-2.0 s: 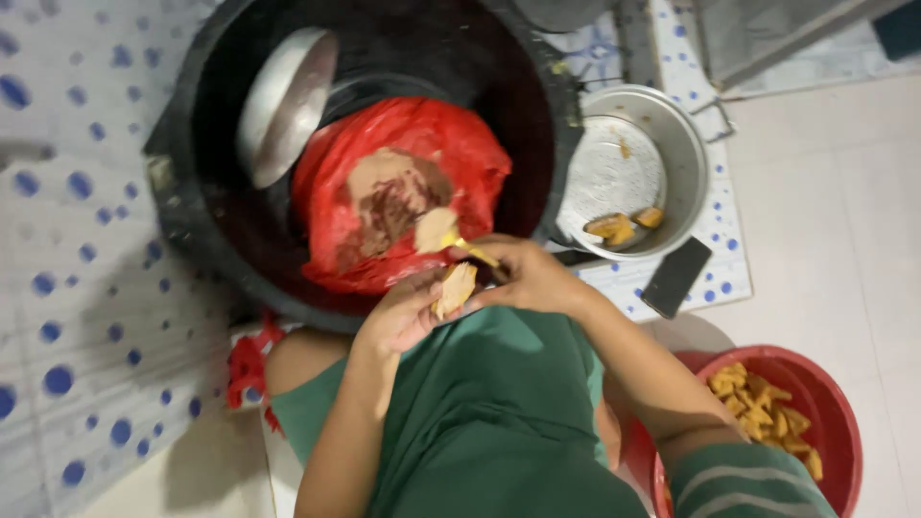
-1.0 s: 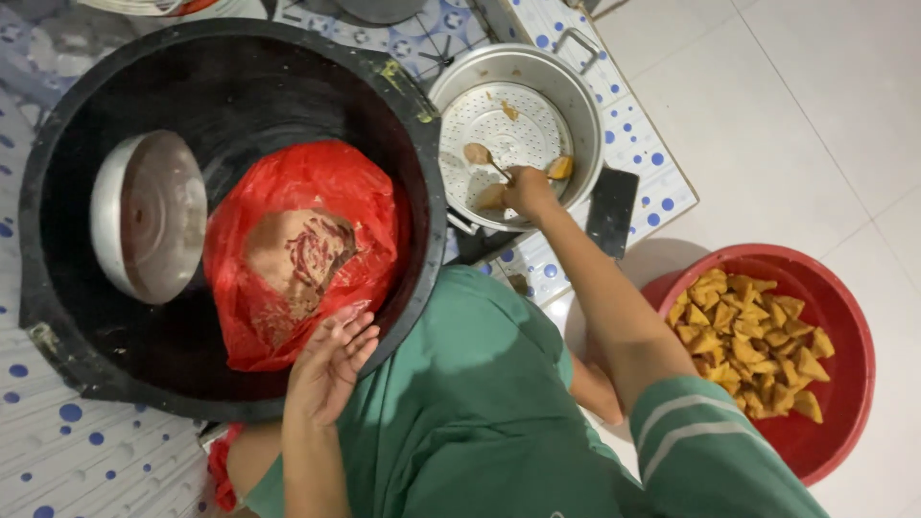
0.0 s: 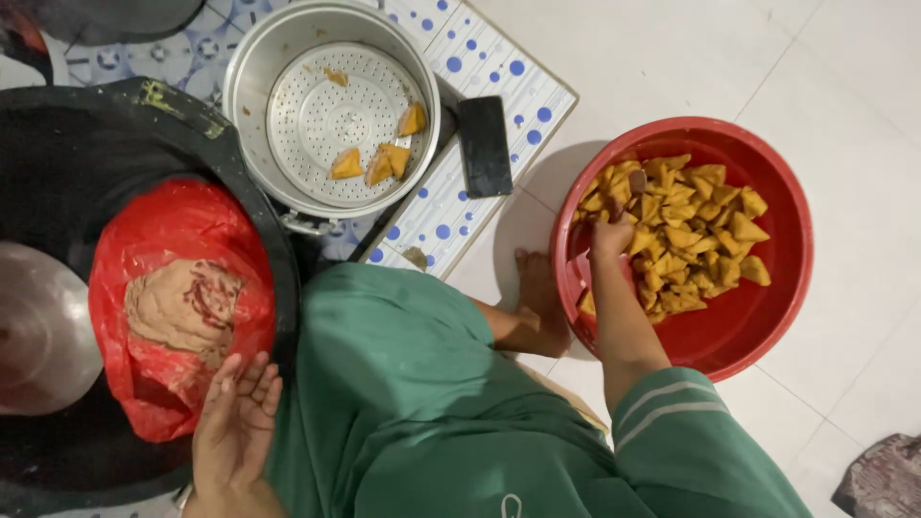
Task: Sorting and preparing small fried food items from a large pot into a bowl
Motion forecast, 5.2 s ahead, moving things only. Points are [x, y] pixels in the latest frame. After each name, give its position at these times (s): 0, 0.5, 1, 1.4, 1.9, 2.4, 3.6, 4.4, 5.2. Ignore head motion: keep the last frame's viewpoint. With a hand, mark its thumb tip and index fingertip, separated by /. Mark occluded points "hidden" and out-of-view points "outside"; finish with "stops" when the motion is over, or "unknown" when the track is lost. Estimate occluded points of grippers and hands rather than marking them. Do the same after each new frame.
gold spoon: [632, 199] [706, 187] [506, 32] [194, 345] [159, 369] [149, 334] [208, 269] [142, 329] [154, 354]
fried tofu triangle: hidden hidden [458, 32] [187, 393] [175, 404] [152, 368] [107, 388] [121, 385] [132, 378]
left hand: [227, 383]/[237, 358] [229, 383]/[237, 355] [249, 386]/[248, 359] [220, 399]/[179, 388] [187, 405]/[176, 391] [150, 379]/[144, 374] [117, 393]/[111, 396] [124, 393]/[122, 391] [133, 386]/[135, 384]
right hand: [601, 216]/[611, 207] [674, 194]/[676, 187] [502, 74]/[494, 68] [196, 399]/[198, 377] [168, 414]/[176, 399] [156, 372]/[156, 359] [204, 284]/[218, 273] [155, 335]/[154, 329] [198, 349]/[151, 356]

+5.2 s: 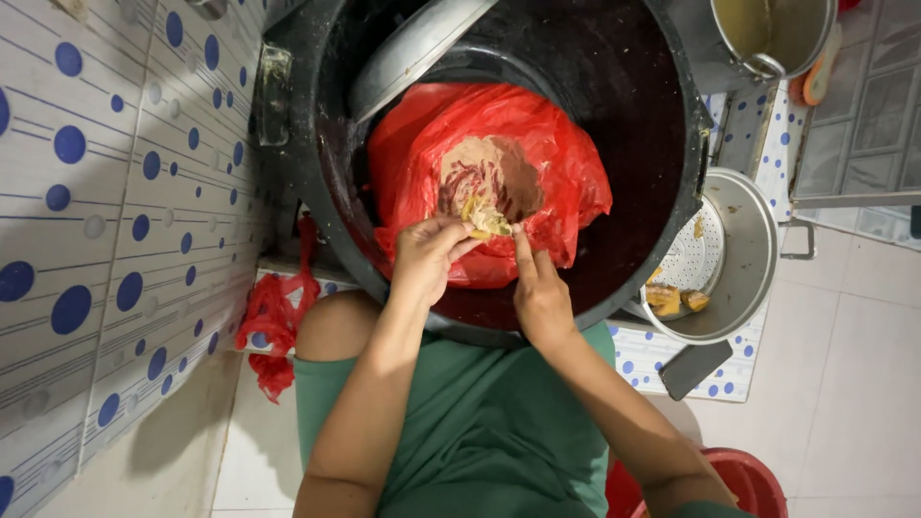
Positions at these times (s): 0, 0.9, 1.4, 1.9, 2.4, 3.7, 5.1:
gold spoon: [509, 230] [535, 252] [551, 243] [562, 231] [533, 257] [626, 307] outside
fried tofu triangle: [479, 220] [472, 203] [474, 213] [479, 220] [488, 225] [536, 322] [667, 276]
left hand: [472, 225]/[469, 223] [475, 218]/[467, 211] [472, 222]/[465, 215] [476, 229]/[467, 219] [482, 233]/[472, 226] [566, 315]/[571, 322] [536, 328]/[539, 314]
right hand: [532, 268]/[517, 235] [551, 264]/[533, 260] [569, 261]/[549, 249] [575, 255]/[557, 245] [558, 271]/[533, 256] [601, 363]/[602, 322] [701, 501]/[711, 496]

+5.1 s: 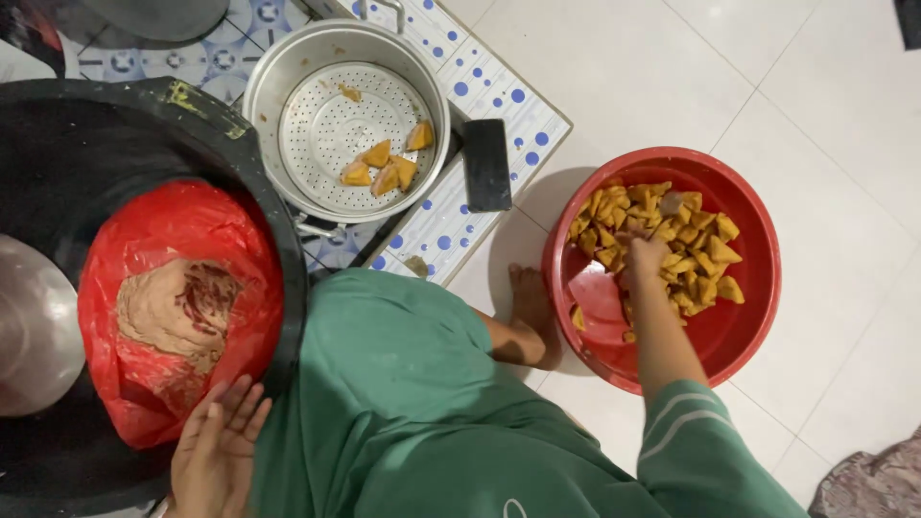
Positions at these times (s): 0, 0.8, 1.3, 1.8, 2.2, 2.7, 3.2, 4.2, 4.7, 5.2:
gold spoon: [661, 220] [663, 218] [362, 337] [343, 409] [354, 413] [279, 375] [231, 368] [131, 353] [170, 388] [208, 360]
fried tofu triangle: hidden hidden [329, 365] [319, 445] [335, 457] [268, 427] [151, 462] [141, 412] [153, 402] [116, 435]
left hand: [214, 406]/[224, 382] [273, 374]/[278, 355] [351, 375]/[313, 349] [326, 458]/[303, 435] [319, 469]/[316, 448] [255, 440]/[255, 431] [142, 478]/[147, 474] [131, 424]/[139, 418] [140, 419]/[145, 416] [104, 450]/[116, 435]
right hand: [624, 239]/[626, 226] [616, 212]/[628, 219] [342, 394]/[346, 368] [328, 471]/[331, 443] [351, 456]/[344, 446] [274, 413]/[270, 388] [199, 300]/[206, 300] [157, 347]/[150, 354] [221, 373]/[176, 388] [259, 350]/[211, 364]

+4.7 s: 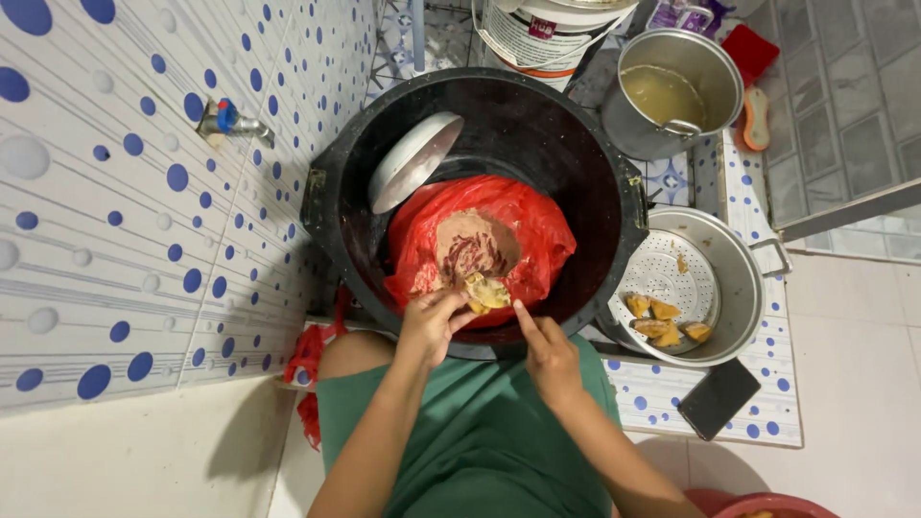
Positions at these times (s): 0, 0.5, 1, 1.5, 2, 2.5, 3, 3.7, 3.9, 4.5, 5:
gold spoon: [509, 304] [551, 318] [533, 331] [557, 307] [548, 304] [534, 336] [558, 330] [559, 337] [587, 333] [671, 297] [822, 470]
fried tofu triangle: [479, 295] [472, 292] [495, 300] [481, 318] [504, 330] [505, 321] [491, 311] [522, 368] [554, 359] [664, 316] [666, 313]
left hand: [466, 295]/[463, 295] [462, 293]/[467, 292] [489, 304]/[483, 300] [475, 311]/[475, 304] [496, 324]/[496, 318] [490, 319]/[493, 316] [476, 307]/[477, 306] [513, 357]/[518, 353] [519, 338]/[535, 345] [493, 335]/[498, 325] [355, 397]/[361, 380]
right hand: [536, 329]/[517, 309] [577, 346]/[556, 323] [548, 349]/[526, 333] [568, 337]/[547, 317] [567, 337]/[545, 311] [561, 365]/[542, 344] [574, 357]/[559, 336] [537, 386]/[543, 346] [569, 366]/[577, 344] [656, 318]/[673, 313] [769, 454]/[782, 465]

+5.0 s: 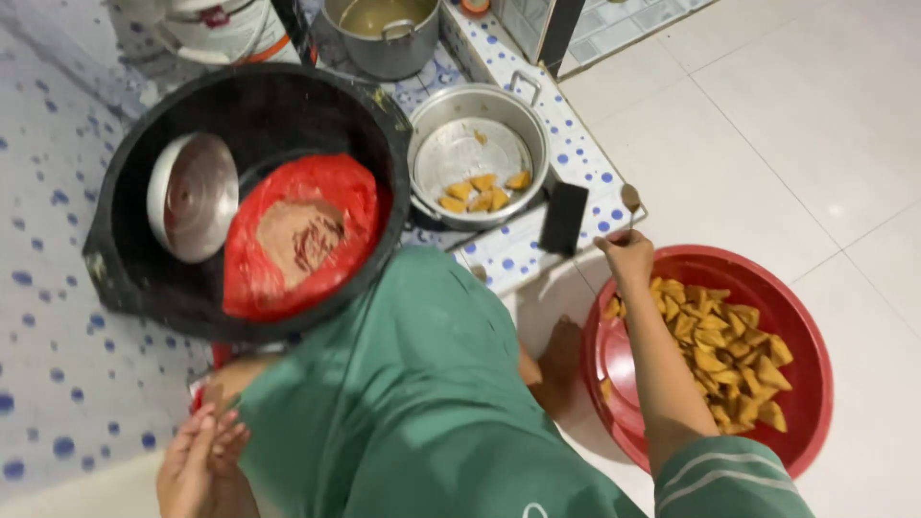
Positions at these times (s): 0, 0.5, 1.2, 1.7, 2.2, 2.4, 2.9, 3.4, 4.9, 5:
gold spoon: [630, 220] [619, 261] [613, 276] [619, 270] [613, 273] [614, 272] [583, 293] [534, 341] [613, 283] [595, 278]
red plastic basin: [708, 366] [719, 372] [720, 367] [709, 349] [712, 378] [712, 382] [704, 380] [651, 364] [633, 332] [633, 332]
left hand: [213, 418]/[217, 402] [306, 413]/[295, 407] [209, 372]/[220, 367] [151, 417]/[169, 405] [101, 414]/[94, 398] [109, 381]/[97, 366] [132, 377]/[115, 358] [299, 271]/[292, 248] [319, 290]/[320, 274] [315, 296]/[317, 281]
right hand: [594, 236]/[607, 238] [597, 280]/[616, 282] [605, 286]/[617, 291] [606, 282]/[615, 292] [598, 283]/[608, 289] [598, 283]/[609, 292] [573, 309]/[585, 319] [522, 368]/[536, 357] [575, 288]/[590, 287] [571, 270]/[588, 269]

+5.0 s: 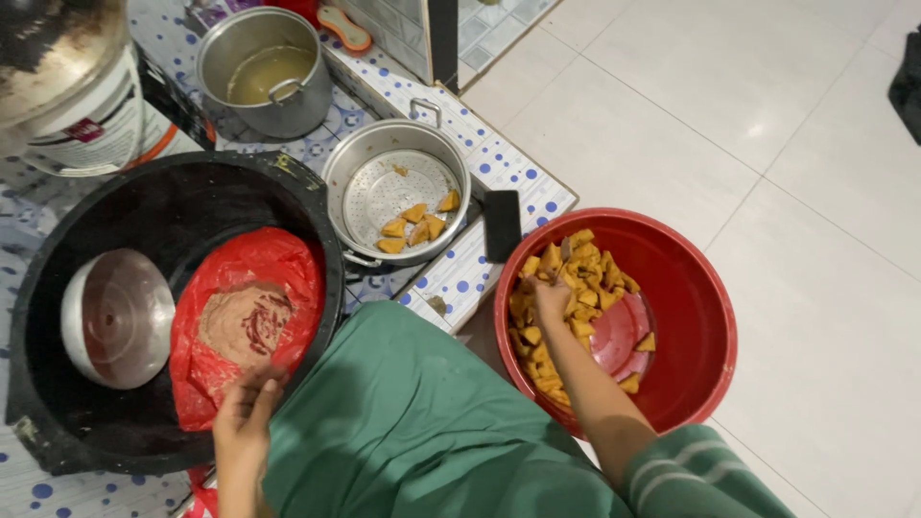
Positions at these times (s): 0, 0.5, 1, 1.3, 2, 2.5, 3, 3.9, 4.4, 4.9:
gold spoon: [551, 273] [547, 287] [490, 305] [408, 371] [335, 367] [347, 377] [293, 366] [257, 305] [229, 308] [228, 318]
fried tofu triangle: [530, 268] [517, 279] [452, 306] [385, 400] [337, 407] [337, 417] [288, 405] [179, 386] [168, 389] [219, 349]
left hand: [271, 386]/[269, 370] [156, 421]/[148, 419] [432, 373]/[416, 347] [382, 419]/[368, 391] [337, 418]/[330, 403] [324, 427]/[316, 421] [278, 409]/[278, 408] [190, 395]/[180, 394] [179, 394]/[169, 397] [216, 353]/[219, 353]
right hand: [526, 272]/[543, 266] [526, 294]/[541, 293] [473, 313]/[465, 299] [394, 386]/[389, 378] [339, 407]/[333, 395] [352, 405]/[343, 398] [296, 394]/[293, 389] [256, 315]/[264, 314] [235, 316]/[240, 311] [253, 319]/[242, 324]

